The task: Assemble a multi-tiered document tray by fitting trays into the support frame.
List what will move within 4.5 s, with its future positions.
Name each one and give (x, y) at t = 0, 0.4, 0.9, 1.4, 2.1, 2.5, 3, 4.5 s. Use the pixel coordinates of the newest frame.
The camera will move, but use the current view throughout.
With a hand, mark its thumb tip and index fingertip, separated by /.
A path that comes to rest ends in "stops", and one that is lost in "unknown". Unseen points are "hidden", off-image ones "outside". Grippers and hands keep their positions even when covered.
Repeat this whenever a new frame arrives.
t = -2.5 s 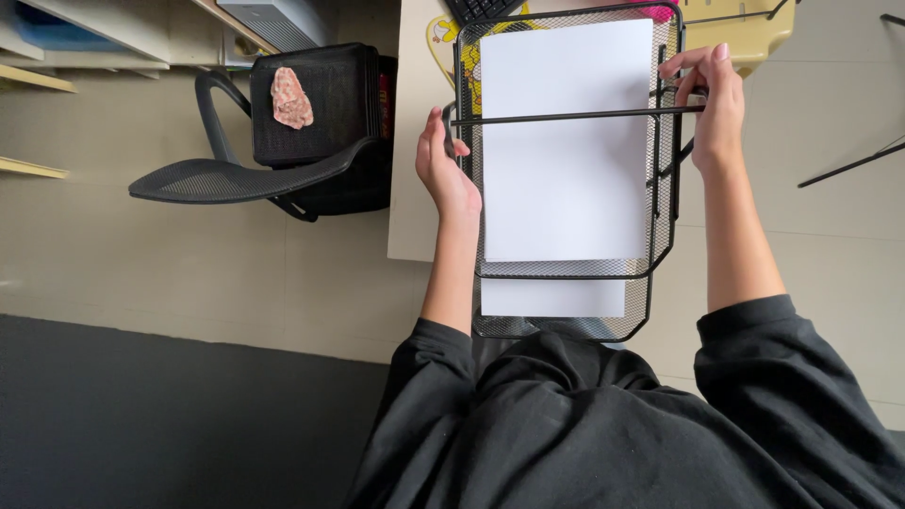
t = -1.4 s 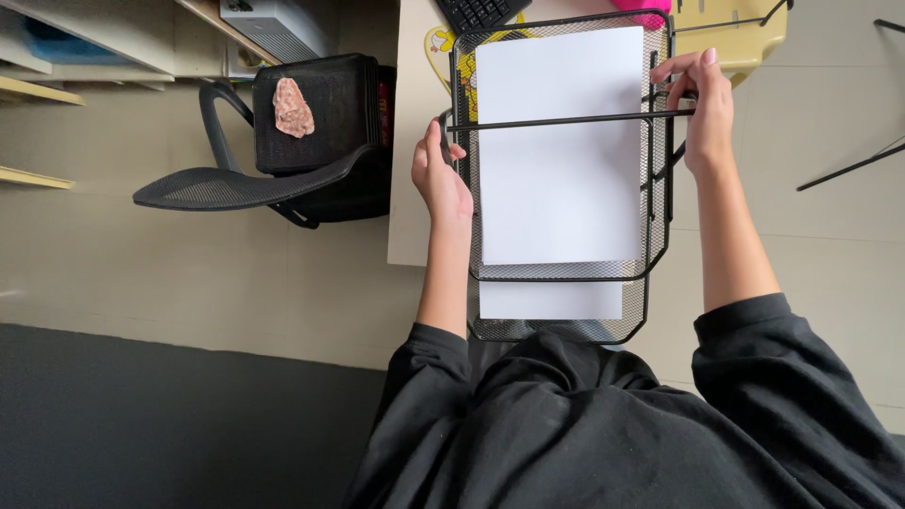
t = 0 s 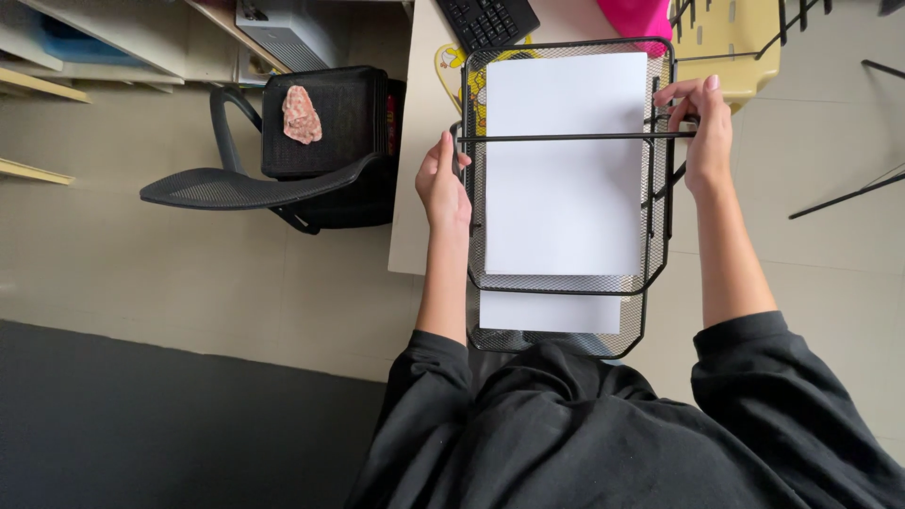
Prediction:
black mesh document tray rack with crossbar: (564, 163) (565, 167) (567, 166) (571, 147) (559, 142) (557, 145) (556, 156) (554, 145)
black mesh tray with white paper: (553, 243) (553, 243) (553, 243) (553, 243) (551, 230) (552, 223) (552, 217) (548, 184)
left hand: (444, 137)/(452, 141) (448, 141)/(451, 146) (450, 134)/(460, 114) (454, 209)/(451, 177) (485, 222)/(449, 179) (478, 215)/(447, 181) stops
right hand: (715, 77)/(666, 100) (717, 80)/(665, 103) (717, 83)/(673, 103) (717, 185)/(709, 153) (623, 224)/(650, 179) (626, 207)/(649, 175) (633, 207)/(649, 189) (621, 213)/(649, 177)

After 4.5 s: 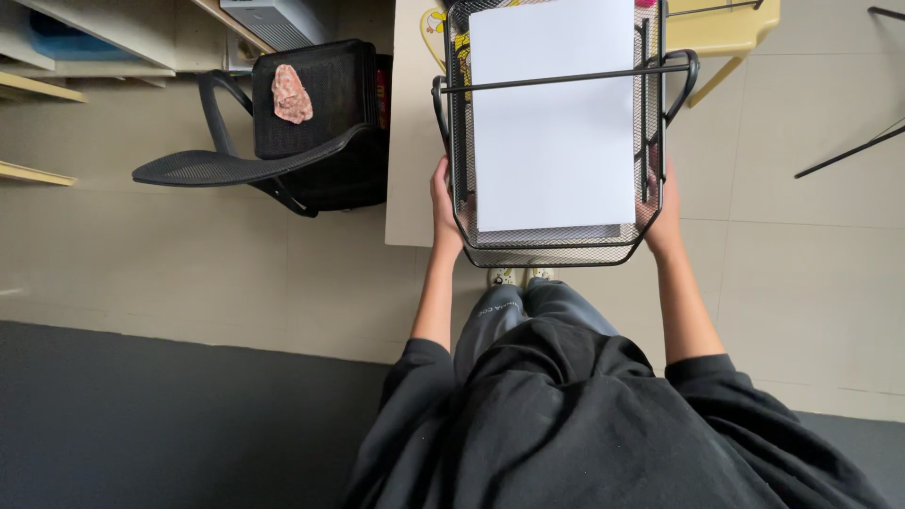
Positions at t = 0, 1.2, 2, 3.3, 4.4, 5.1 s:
black mesh document tray rack with crossbar: (553, 116) (554, 117) (556, 116) (528, 92) stops
black mesh tray with white paper: (547, 154) (551, 141) (552, 142) (514, 105) stops
left hand: (476, 188)/(446, 159) (472, 175)/(450, 157) (469, 172)/(452, 155) (400, 63)/(415, 54) (402, 60)/(411, 67) (404, 63)/(412, 64)
right hand: (622, 184)/(651, 146) (624, 163)/(655, 146) (629, 153)/(659, 149) (657, 16)/(643, 20) (635, 24)/(647, 17) (637, 21)/(649, 12)

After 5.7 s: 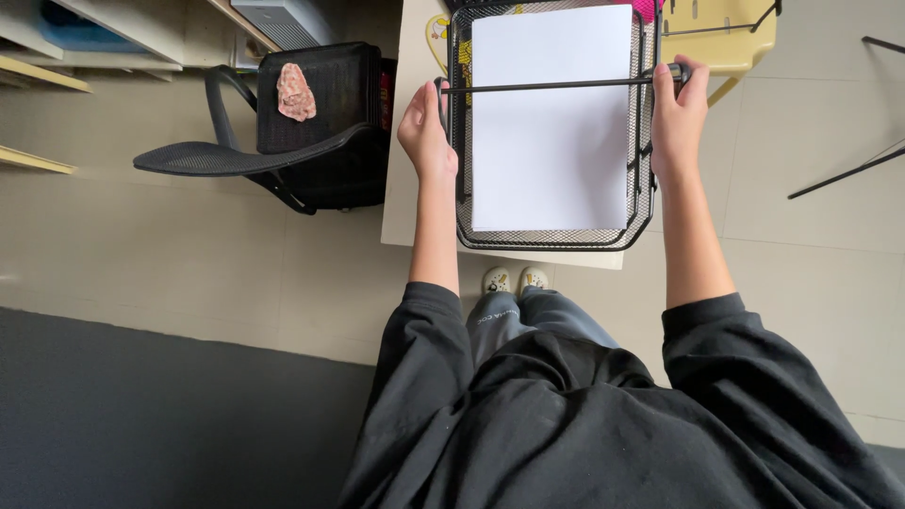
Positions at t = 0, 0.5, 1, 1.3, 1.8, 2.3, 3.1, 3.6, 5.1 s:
left hand: (429, 86)/(434, 84) (429, 88)/(429, 80) (423, 88)/(432, 87) (420, 91)/(432, 92) (410, 89)/(418, 99) (411, 88)/(423, 98) (409, 89)/(416, 95) (412, 89)/(418, 85) (436, 104)/(430, 128)
right hand: (662, 67)/(671, 59) (662, 70)/(671, 62) (657, 67)/(668, 59) (650, 66)/(662, 61) (645, 67)/(662, 60) (640, 69)/(656, 65) (639, 71)/(654, 67) (643, 74)/(656, 69) (677, 72)/(671, 56)

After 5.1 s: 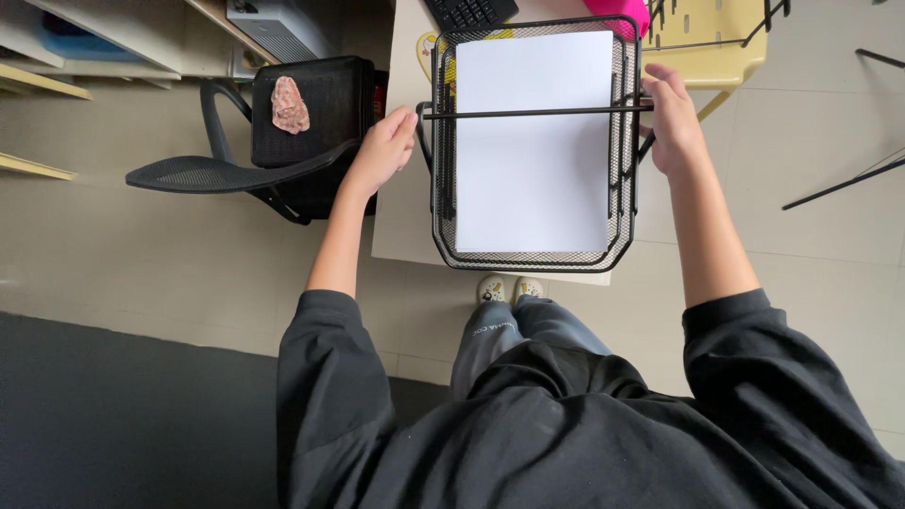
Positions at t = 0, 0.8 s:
left hand: (415, 117)/(410, 139) (425, 120)/(428, 105)

